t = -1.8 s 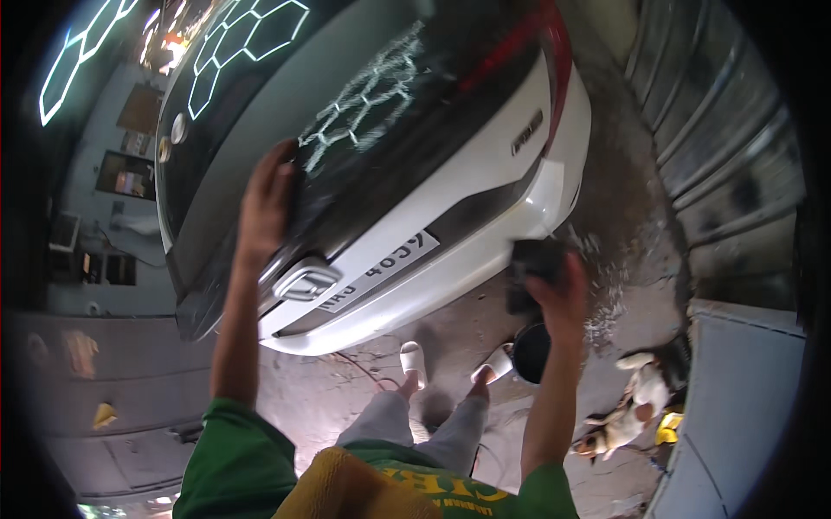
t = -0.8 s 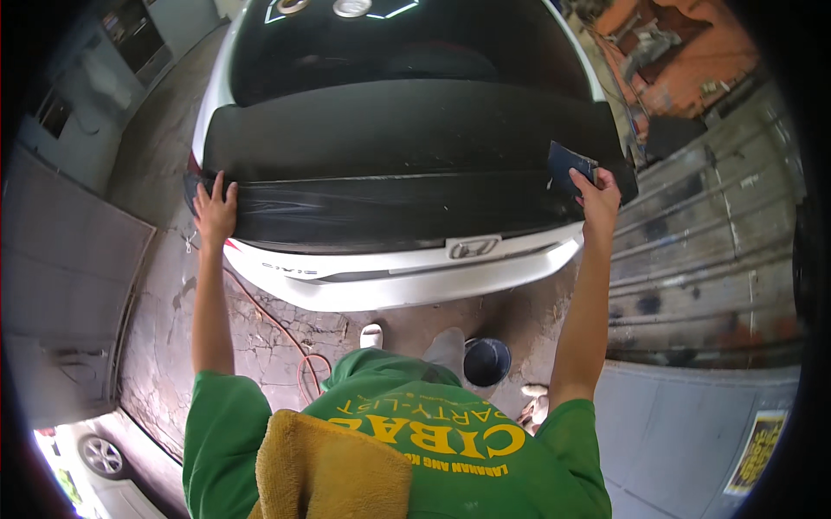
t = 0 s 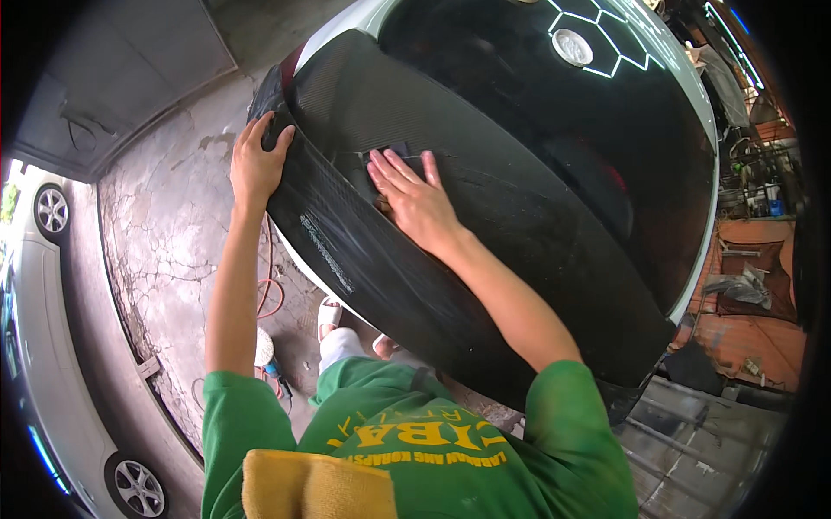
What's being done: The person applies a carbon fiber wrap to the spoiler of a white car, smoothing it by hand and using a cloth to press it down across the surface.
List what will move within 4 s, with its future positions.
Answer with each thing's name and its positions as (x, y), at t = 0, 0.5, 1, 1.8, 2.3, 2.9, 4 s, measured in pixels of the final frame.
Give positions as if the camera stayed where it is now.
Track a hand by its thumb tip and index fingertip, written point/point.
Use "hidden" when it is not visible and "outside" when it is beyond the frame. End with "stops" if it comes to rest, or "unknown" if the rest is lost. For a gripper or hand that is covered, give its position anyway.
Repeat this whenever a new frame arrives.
dark sandpaper sheet: (393, 158) hidden hidden hidden hidden hidden (571, 309)
left hand: (287, 129)/(266, 113) (289, 128)/(268, 115) (283, 131)/(265, 116) (273, 128)/(259, 119) (284, 131)/(268, 122) (280, 133)/(264, 129) (307, 149)/(300, 127)
right hand: (395, 202)/(394, 167) (430, 150)/(454, 127) (548, 204)/(569, 202) (529, 215)/(546, 200) (420, 142)/(431, 111) (383, 149)/(378, 114) (576, 314)/(584, 301)

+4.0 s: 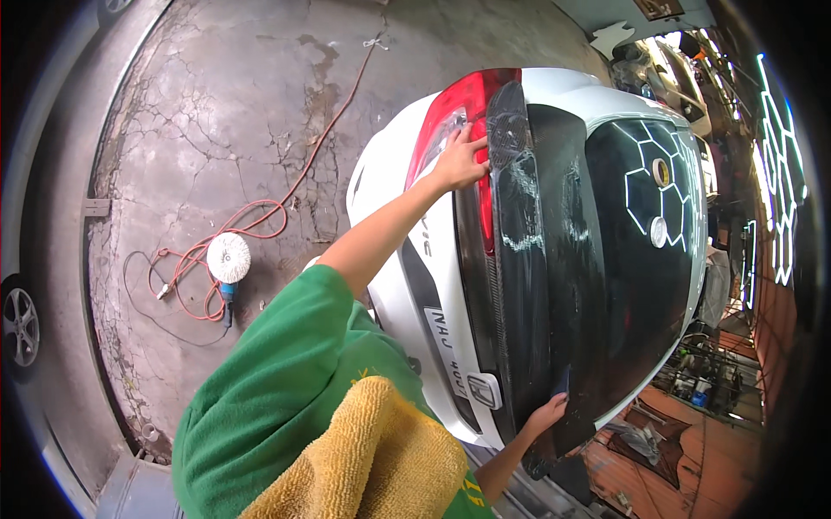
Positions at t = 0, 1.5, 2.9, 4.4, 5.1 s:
dark sandpaper sheet: (562, 385) (463, 480) (513, 466) (464, 435) (449, 438)
left hand: (489, 160)/(491, 136) (505, 436)/(535, 434) (532, 452)/(557, 451) (574, 449)/(566, 441) (552, 454)/(560, 450)
right hand: (568, 390)/(570, 385) (485, 480)/(488, 471) (530, 461)/(533, 459) (478, 432)/(488, 414) (467, 442)/(470, 427)

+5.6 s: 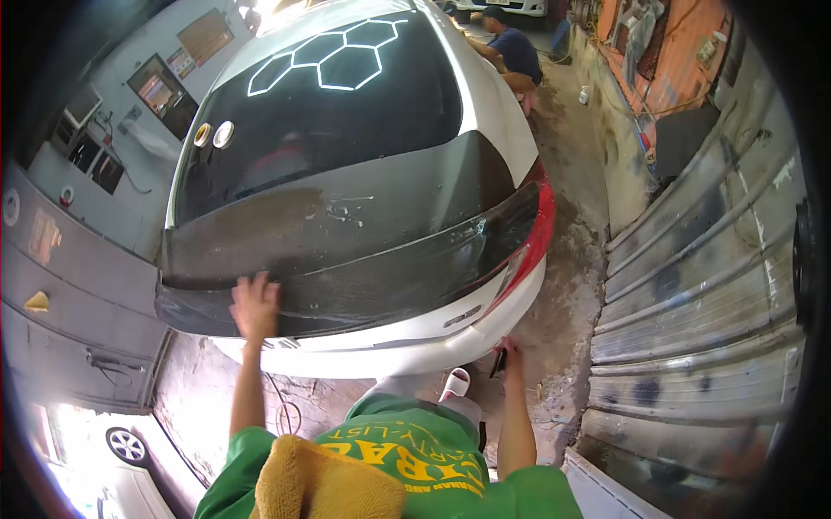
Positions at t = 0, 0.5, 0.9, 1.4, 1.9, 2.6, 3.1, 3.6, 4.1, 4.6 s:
dark sandpaper sheet: (499, 362) (495, 371) (535, 338) hidden hidden hidden (457, 256) (533, 226) (538, 216) (590, 144)
left hand: (277, 290)/(263, 276) (449, 274)/(429, 243) (377, 274)/(362, 250) (238, 287)/(220, 285) (218, 286)/(205, 284) (192, 297)/(179, 295) (243, 285)/(228, 281) (454, 254)/(434, 232) (425, 278)/(421, 274) (419, 264)/(387, 280)
right hand: (511, 339)/(503, 339) (507, 357)/(501, 356) (541, 340)/(542, 336) (508, 182)/(499, 154) (260, 229)/(262, 208) (274, 246)/(277, 231) (464, 271)/(459, 237) (505, 247)/(501, 216) (523, 241)/(514, 207) (582, 194)/(578, 179)

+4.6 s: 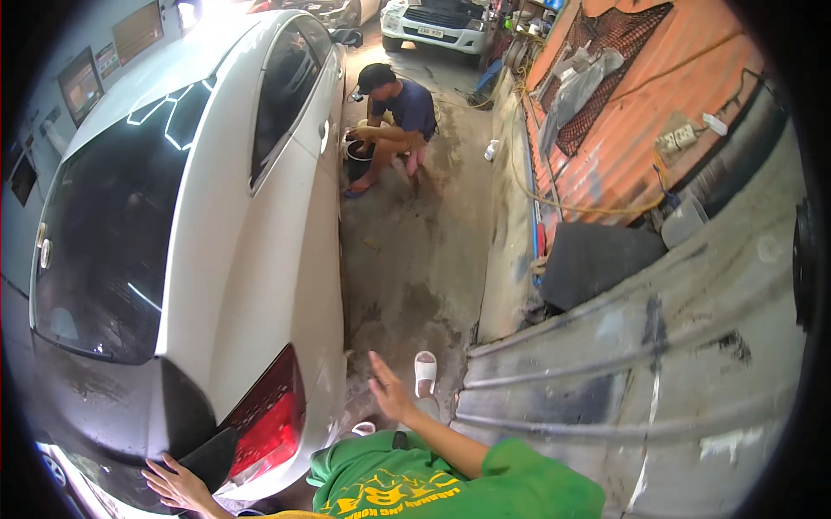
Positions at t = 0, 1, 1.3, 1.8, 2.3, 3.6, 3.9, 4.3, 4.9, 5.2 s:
dark sandpaper sheet: (399, 310) (521, 176) (521, 202) (499, 107) hidden (482, 104) (483, 72) (460, 67) (430, 61) (395, 48)
left hand: (163, 454)/(144, 461) (442, 152)/(436, 151) (507, 141)/(506, 141) (457, 106)/(452, 109) (455, 70)/(453, 71) (463, 57)/(462, 59) (459, 55)/(457, 57) (434, 48)/(431, 50) (386, 46)/(383, 49) (393, 66)/(395, 69)
right hand: (370, 381)/(372, 355) (524, 175)/(522, 181) (527, 199)/(526, 203) (503, 106)/(501, 107) (504, 147)/(504, 151) (484, 103)/(484, 106) (485, 71)/(485, 73) (472, 82)/(474, 85) (428, 60)/(428, 61) (393, 49)/(392, 51)

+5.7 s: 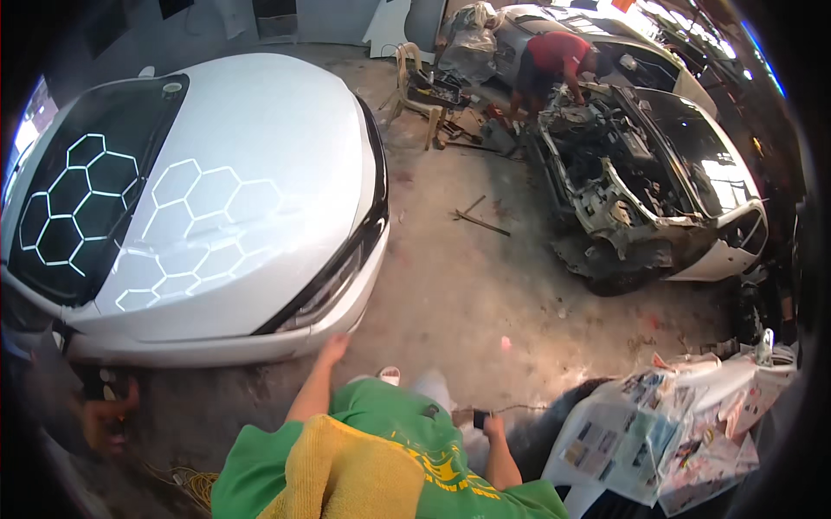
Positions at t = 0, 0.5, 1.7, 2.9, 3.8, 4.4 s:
dark sandpaper sheet: (480, 419) (500, 294) (374, 379) hidden hidden hidden
left hand: (359, 338)/(357, 336) (400, 236)/(399, 242) (496, 273)/(489, 276) outside unknown
right hand: (489, 420)/(488, 415) (509, 291)/(509, 294) (378, 383)/(368, 388) (276, 419)/(272, 414) outside outside

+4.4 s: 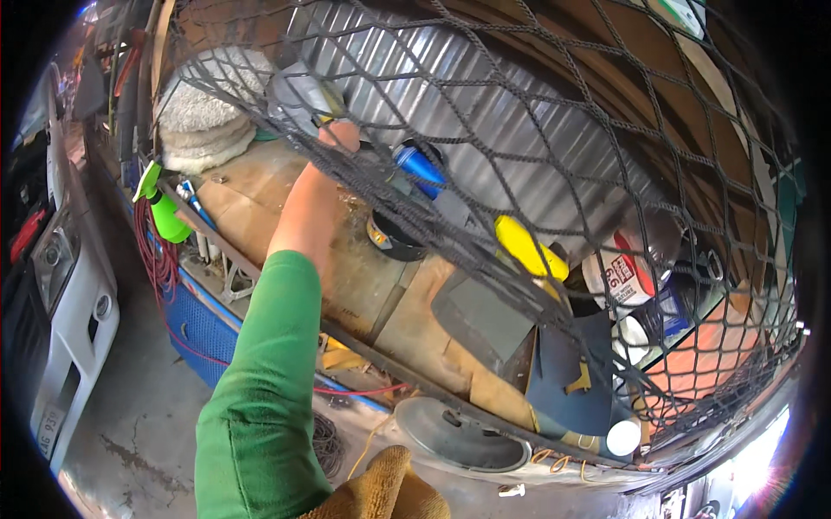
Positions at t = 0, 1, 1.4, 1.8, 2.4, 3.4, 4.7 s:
light grey rag: (301, 101) outside outside (594, 508) (633, 502) (686, 492) outside
left hand: (354, 134)/(347, 134) (347, 491)/(355, 490) (505, 499)/(500, 505) (590, 502)/(584, 500) (626, 499)/(625, 494) (684, 491)/(680, 492) (690, 514)/(687, 515)
right hand: (428, 508)/(431, 505) outside outside outside outside outside outside

